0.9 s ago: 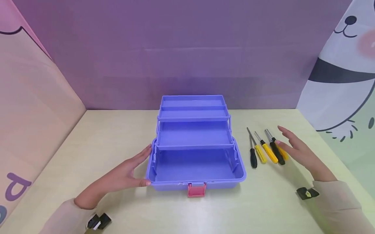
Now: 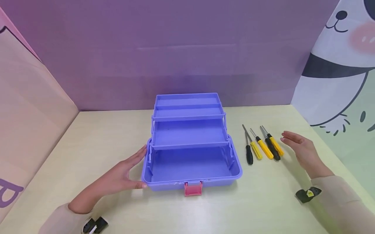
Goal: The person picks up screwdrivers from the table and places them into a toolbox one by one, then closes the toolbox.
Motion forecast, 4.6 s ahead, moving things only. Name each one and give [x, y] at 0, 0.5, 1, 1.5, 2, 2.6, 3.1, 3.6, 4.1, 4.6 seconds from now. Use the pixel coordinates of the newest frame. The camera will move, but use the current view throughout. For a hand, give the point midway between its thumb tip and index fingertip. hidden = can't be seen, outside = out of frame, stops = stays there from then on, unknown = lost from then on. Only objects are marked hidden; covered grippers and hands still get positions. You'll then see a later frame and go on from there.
yellow-handled screwdriver with black collar: [272, 139] [272, 139] [272, 139] [272, 139] [272, 139] [272, 139] [272, 138] [273, 135] [270, 130] [263, 128]

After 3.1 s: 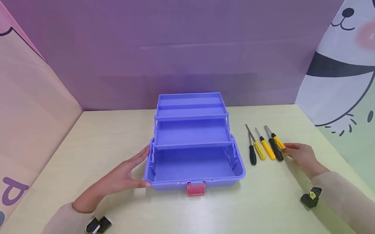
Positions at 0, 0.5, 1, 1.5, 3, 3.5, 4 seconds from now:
yellow-handled screwdriver with black collar: [275, 138] [277, 135] [274, 130] [266, 128] [249, 129] [241, 130] [233, 132]
right hand: [274, 146] [276, 144] [274, 139] [269, 136] [253, 134] [246, 136] [240, 137]

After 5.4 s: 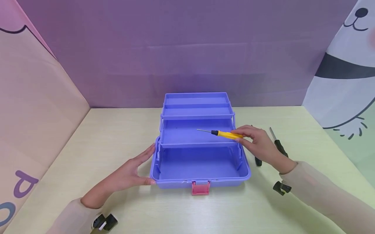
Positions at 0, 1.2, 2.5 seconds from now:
yellow-handled screwdriver with black collar: [220, 133] [206, 136] hidden
right hand: [227, 136] [214, 136] unknown

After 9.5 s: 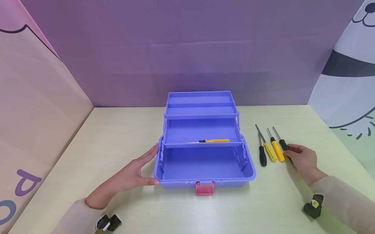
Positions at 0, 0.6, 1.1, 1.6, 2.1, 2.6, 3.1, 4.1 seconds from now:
black-handled screwdriver: [283, 144] [284, 143] [281, 142] [280, 133] [276, 129] [268, 132] [257, 134] [237, 136]
right hand: [277, 148] [279, 147] [276, 146] [275, 137] [274, 135] [267, 137] [256, 138] [237, 139]

